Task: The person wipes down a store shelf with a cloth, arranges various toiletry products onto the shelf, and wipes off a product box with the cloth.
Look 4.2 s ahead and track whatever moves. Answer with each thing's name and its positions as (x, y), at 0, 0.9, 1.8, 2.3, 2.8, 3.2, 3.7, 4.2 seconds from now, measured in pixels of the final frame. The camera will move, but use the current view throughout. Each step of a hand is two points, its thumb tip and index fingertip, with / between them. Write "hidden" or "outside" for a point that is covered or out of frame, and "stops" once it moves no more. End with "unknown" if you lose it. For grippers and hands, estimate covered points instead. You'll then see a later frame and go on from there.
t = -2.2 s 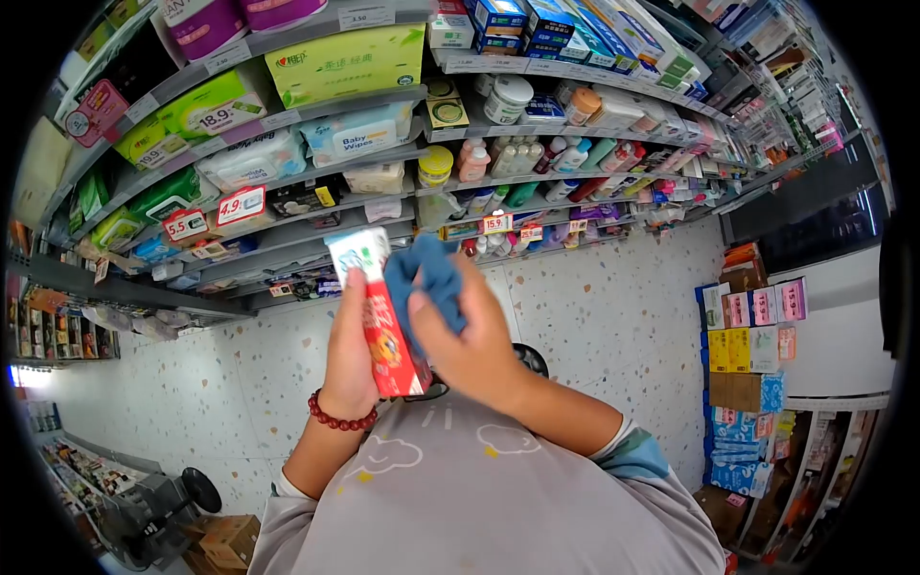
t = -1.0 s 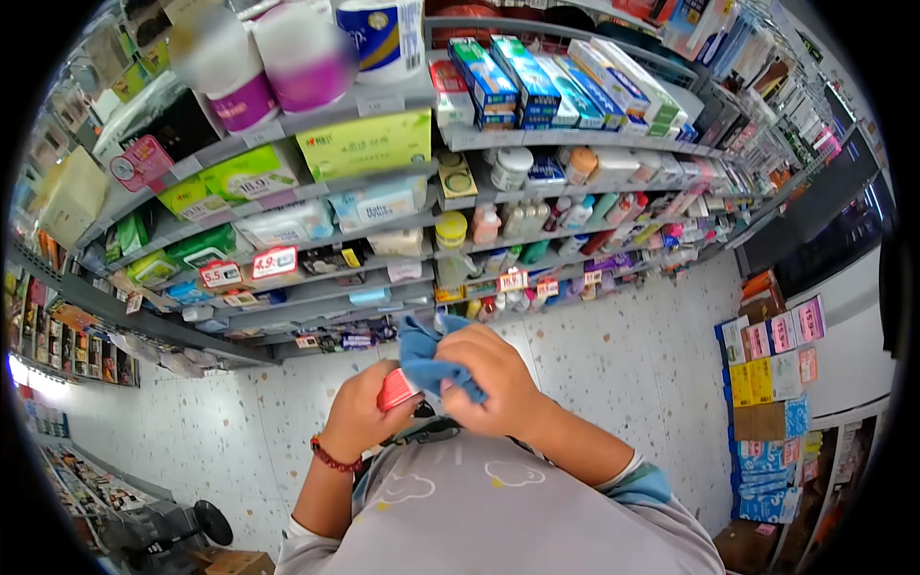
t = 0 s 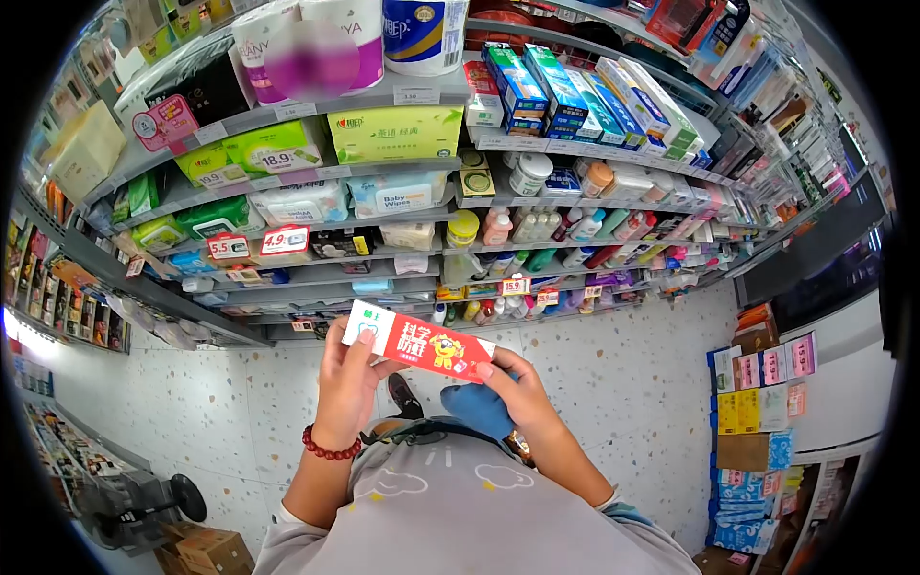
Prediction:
red and white toothpaste box: (420, 344) (392, 312) (479, 23) outside stops
blue cloth: (479, 408) (469, 363) (478, 124) (430, 64) (406, 222) (399, 252) (422, 236) (418, 249)
left hand: (362, 329)/(367, 320) (336, 300)/(339, 277) (351, 247)/(379, 253) (337, 262)/(357, 264) (349, 246)/(390, 239) (369, 223)/(403, 230) (406, 221)/(426, 225) (403, 239)/(418, 235)
right hand: (478, 364)/(467, 360) (456, 332)/(448, 321) (550, 54)/(516, 71) outside/(448, 22) (429, 139)/(396, 185) (476, 137)/(483, 115) (521, 105)/(517, 65) (523, 116)/(516, 77)

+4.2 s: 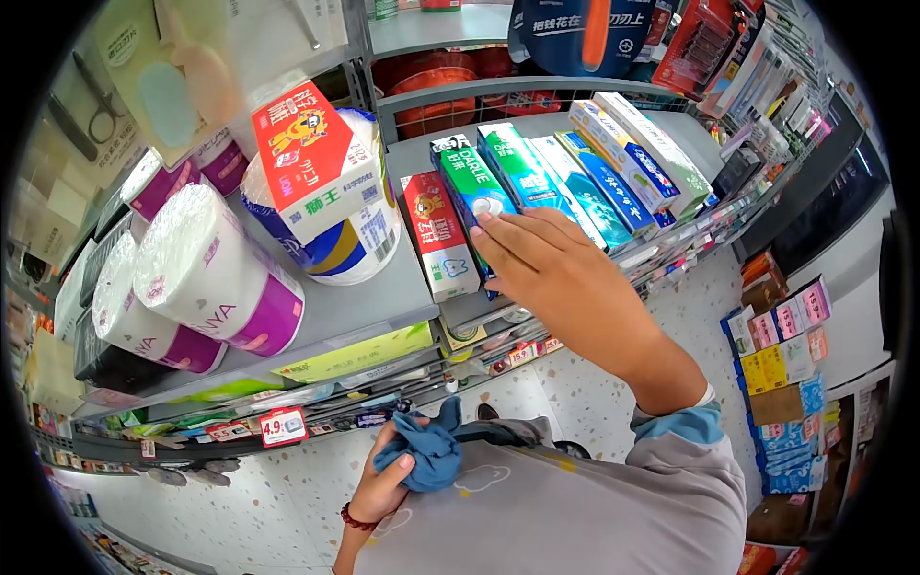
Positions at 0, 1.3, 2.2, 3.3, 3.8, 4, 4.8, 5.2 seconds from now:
red and white toothpaste box: (438, 234) (424, 218) (333, 498) (340, 512) (477, 554) outside outside outside
blue cloth: (424, 448) (425, 474) (366, 536) (451, 479) (537, 543) outside outside outside
left hand: (407, 456)/(417, 420) (407, 480)/(409, 442) (327, 517)/(357, 459) (359, 521)/(351, 494) (480, 565)/(485, 548) outside/(501, 557) outside outside
right hand: (506, 288)/(485, 237) (457, 263)/(448, 236) (387, 501)/(385, 454) (470, 473)/(445, 449) (537, 546)/(548, 512) outside/(524, 574) outside outside

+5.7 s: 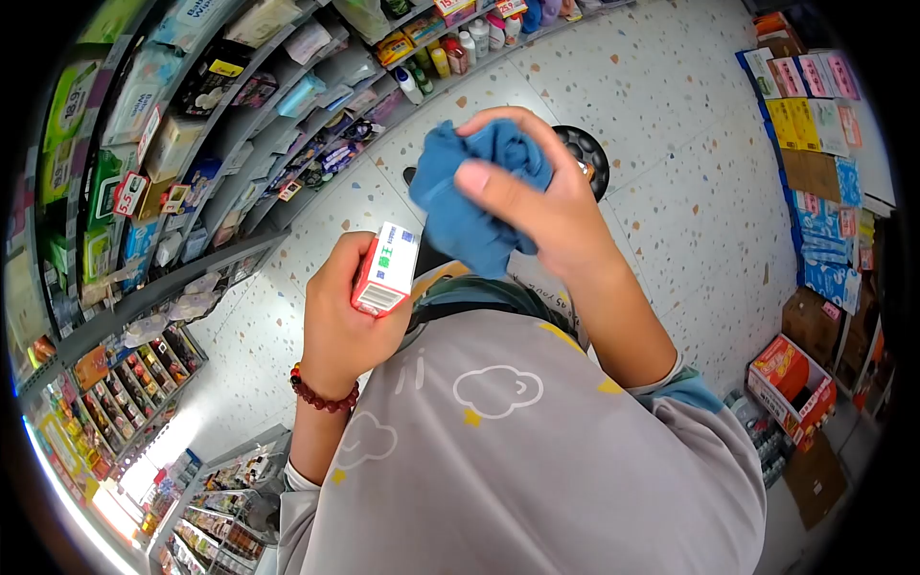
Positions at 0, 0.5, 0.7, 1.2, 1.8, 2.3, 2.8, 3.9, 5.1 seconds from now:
red and white toothpaste box: (385, 270) (394, 287) (399, 282) (392, 303) (409, 327) (400, 321) (401, 305) (400, 302) (410, 293)
blue cloth: (477, 191) (439, 231) (445, 226) (431, 263) (440, 273) (427, 271) (429, 255) (428, 257) (452, 244)
left hand: (389, 290)/(387, 249) (422, 291)/(406, 251) (425, 291)/(408, 254) (432, 292)/(416, 258) (439, 324)/(417, 289) (431, 321)/(415, 279) (423, 314)/(405, 275) (431, 307)/(412, 269) (434, 300)/(416, 265)
right hand: (458, 181)/(458, 144) (439, 276)/(434, 236) (442, 276)/(430, 236) (436, 301)/(430, 265) (452, 319)/(436, 286) (437, 325)/(418, 290) (429, 298)/(417, 262) (440, 294)/(423, 256) (450, 296)/(441, 257)

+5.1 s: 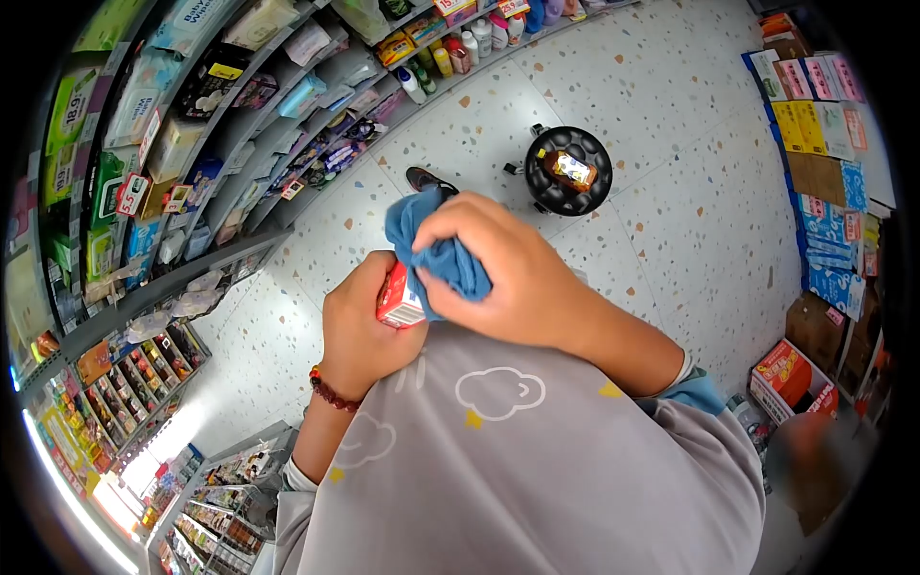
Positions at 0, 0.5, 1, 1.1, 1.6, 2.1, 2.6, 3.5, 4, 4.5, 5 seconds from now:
red and white toothpaste box: (398, 296) (387, 312) (381, 319) (388, 320) (363, 290) (287, 275) (245, 240) (265, 290) (273, 289) (278, 286) (238, 279)
blue cloth: (434, 250) (420, 281) (420, 277) (429, 278) (431, 266) (275, 217) (212, 232) (202, 271) (212, 275) (269, 254) (257, 232)
left hand: (423, 303)/(405, 269) (436, 310)/(406, 267) (442, 310)/(414, 261) (434, 312)/(413, 268) (388, 314)/(409, 259) (302, 300)/(317, 259) (277, 263)/(273, 202) (298, 311)/(297, 240) (308, 300)/(299, 257) (290, 308)/(293, 274) (213, 252)/(253, 223)
right hand: (433, 302)/(422, 264) (434, 310)/(421, 271) (427, 335)/(419, 298) (432, 334)/(428, 296) (409, 300)/(420, 248) (272, 266)/(272, 211) (229, 287)/(188, 256) (229, 323)/(184, 294) (244, 313)/(204, 288) (276, 280)/(255, 250) (245, 233)/(257, 190)

